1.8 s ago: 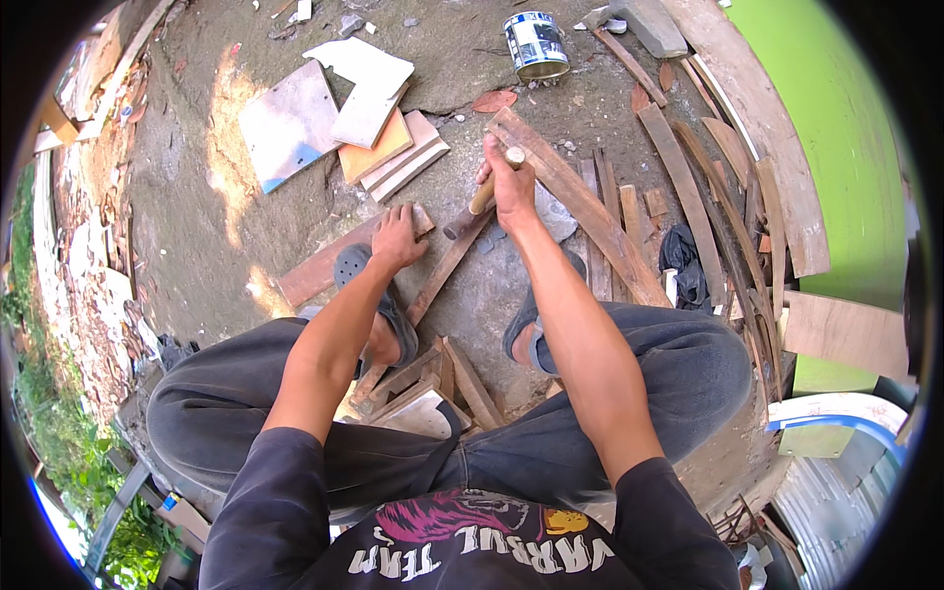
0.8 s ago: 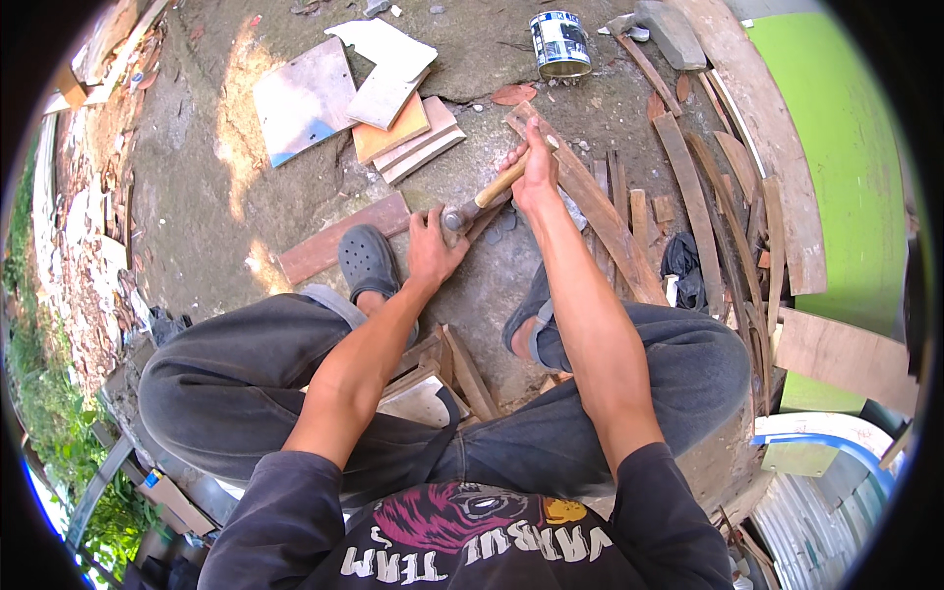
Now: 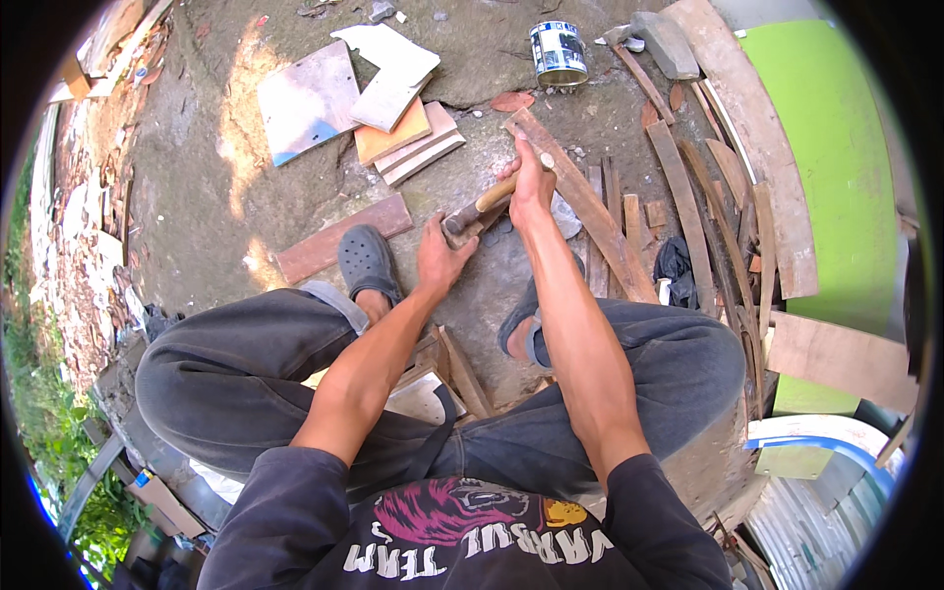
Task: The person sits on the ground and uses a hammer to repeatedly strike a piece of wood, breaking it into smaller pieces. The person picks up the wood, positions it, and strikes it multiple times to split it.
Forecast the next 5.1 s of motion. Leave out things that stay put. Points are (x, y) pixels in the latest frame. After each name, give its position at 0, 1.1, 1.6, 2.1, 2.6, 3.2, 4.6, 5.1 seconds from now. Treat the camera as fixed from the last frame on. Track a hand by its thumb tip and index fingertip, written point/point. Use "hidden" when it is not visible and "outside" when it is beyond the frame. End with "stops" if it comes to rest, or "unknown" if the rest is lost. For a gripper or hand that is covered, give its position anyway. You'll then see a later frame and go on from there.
claw hammer with wooden handle: (494, 196) (494, 199) (491, 209) (492, 221) (498, 216) (471, 230) (518, 255) (494, 266)
small wooden block: (462, 237) (470, 235) (426, 215) (410, 187) (410, 206) stops
narrow dark wood strip: (484, 224) (484, 224) (484, 224) (484, 224) (484, 224) (484, 224) (463, 248) (470, 240)
left hand: (474, 240)/(441, 214) (479, 244)/(447, 216) (436, 230)/(406, 201) (420, 194)/(390, 178) (421, 243)/(409, 206) (409, 247)/(394, 220) (439, 295)/(431, 261) (438, 297)/(429, 262)
right hand: (519, 136)/(512, 155) (509, 161)/(509, 170) (485, 179)/(490, 192) (481, 208)/(481, 211) (487, 211)/(485, 215) (470, 240)/(467, 244) (519, 267)/(539, 257) (506, 272)/(522, 258)

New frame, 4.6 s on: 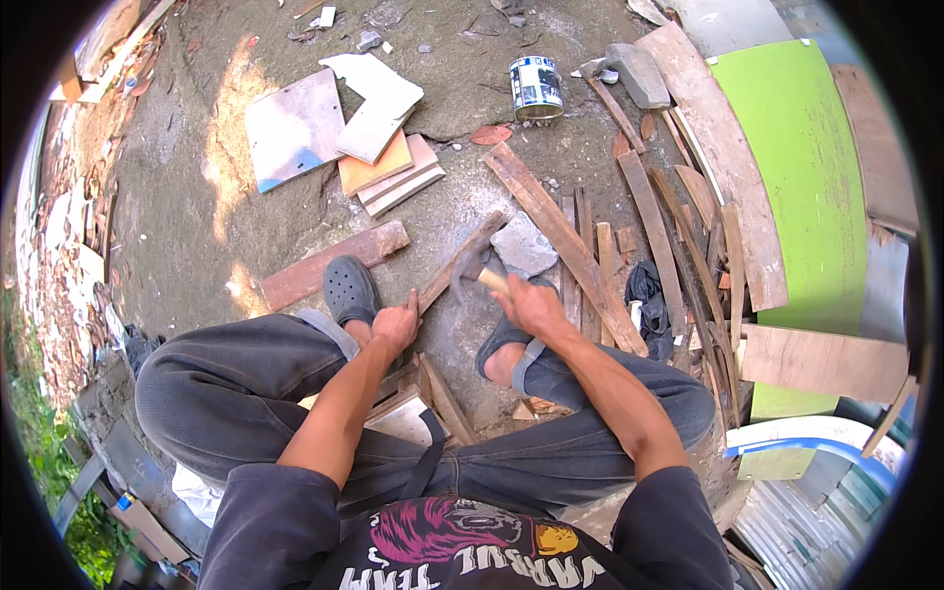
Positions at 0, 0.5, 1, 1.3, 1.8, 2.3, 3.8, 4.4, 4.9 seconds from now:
claw hammer with wooden handle: (496, 283) (473, 294) (490, 263) (476, 287) (453, 298) (480, 263) (498, 265) (473, 254) (500, 284)
narrow dark wood strip: (444, 277) (452, 268) (446, 274) (450, 269) (451, 269) (453, 276) (450, 271) (446, 283) (458, 242)
left hand: (419, 322)/(411, 289) (419, 324)/(409, 291) (422, 324)/(414, 291) (421, 324)/(414, 291) (423, 324)/(416, 292) (424, 320)/(416, 287) (406, 319)/(394, 290) (409, 316)/(399, 287) (405, 285)/(390, 265)
right hand: (497, 296)/(516, 285) (485, 300)/(500, 286) (482, 286)/(500, 282) (479, 292)/(498, 285) (455, 304)/(473, 297) (484, 269)/(504, 267) (507, 275)/(521, 257) (466, 274)/(486, 265) (500, 312)/(520, 303)

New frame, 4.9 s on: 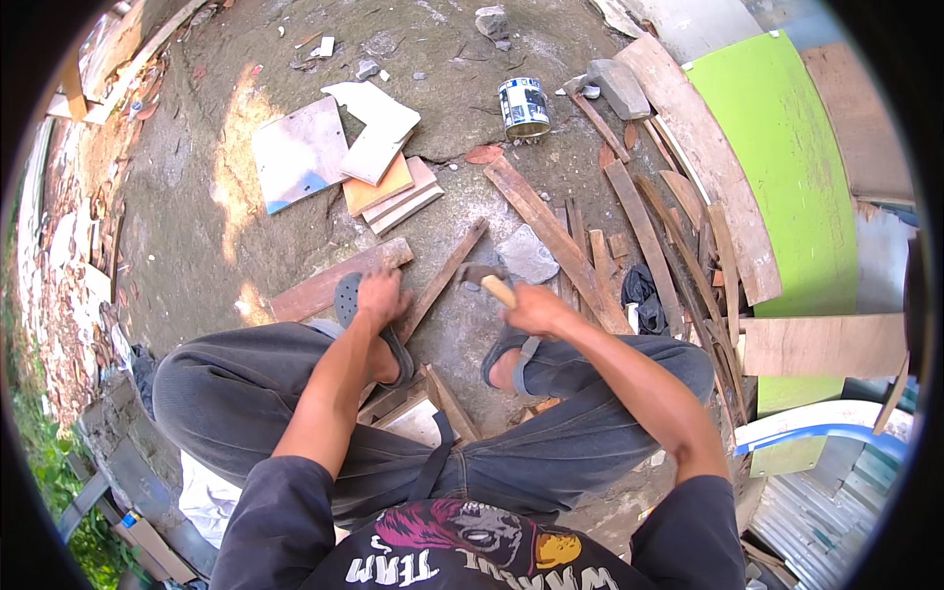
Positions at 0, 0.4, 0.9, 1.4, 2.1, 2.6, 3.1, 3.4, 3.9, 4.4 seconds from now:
claw hammer with wooden handle: (500, 291) (560, 286) (522, 278) (488, 231) (477, 218) stops
small wooden block: (394, 254) (403, 252) (453, 270) (456, 267) (457, 264) (459, 262) (458, 259) (458, 256) (455, 257) (449, 255)
left hand: (409, 300)/(395, 282) (403, 273)/(388, 240) (464, 291)/(434, 257) (462, 291)/(435, 253) (460, 287)/(435, 250) (461, 284)/(436, 246) (459, 281)/(434, 245) (460, 278)/(435, 242) (457, 279)/(431, 243) (431, 255)/(432, 214)
right hand: (501, 316)/(520, 307) (560, 310)/(561, 305) (536, 281)/(528, 273) (497, 189)/(500, 203) (495, 166)/(494, 183) (488, 177)/(492, 198) (483, 174)/(487, 194) (484, 170)/(488, 187) (476, 176)/(486, 188) (479, 200)/(493, 196)

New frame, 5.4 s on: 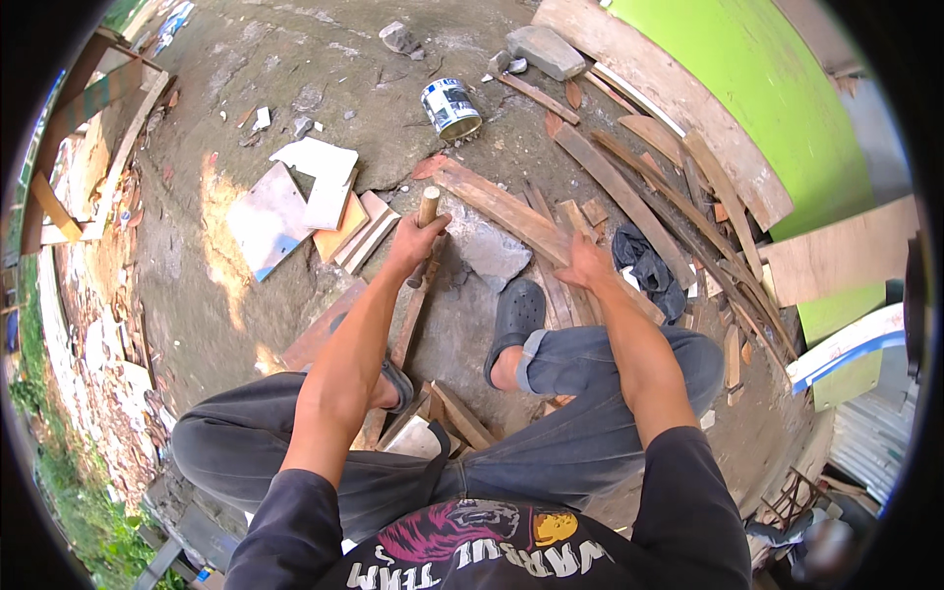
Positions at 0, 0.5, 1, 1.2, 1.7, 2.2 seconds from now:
claw hammer with wooden handle: (425, 230) (427, 223) (420, 226) (426, 229) (417, 236) (405, 246)
long wide wooden plank: (543, 236) (559, 201) (530, 199) (558, 173) (516, 183) (477, 234)
left hand: (450, 218)/(441, 231) (451, 228)/(441, 231) (442, 230)/(431, 234) (447, 236)/(436, 239) (441, 242)/(431, 242) (435, 252)/(429, 250)
right hand: (563, 273)/(577, 240) (576, 248)/(597, 216) (547, 240)/(563, 199) (558, 215)/(587, 183) (531, 239)/(553, 205) (514, 275)/(522, 232)

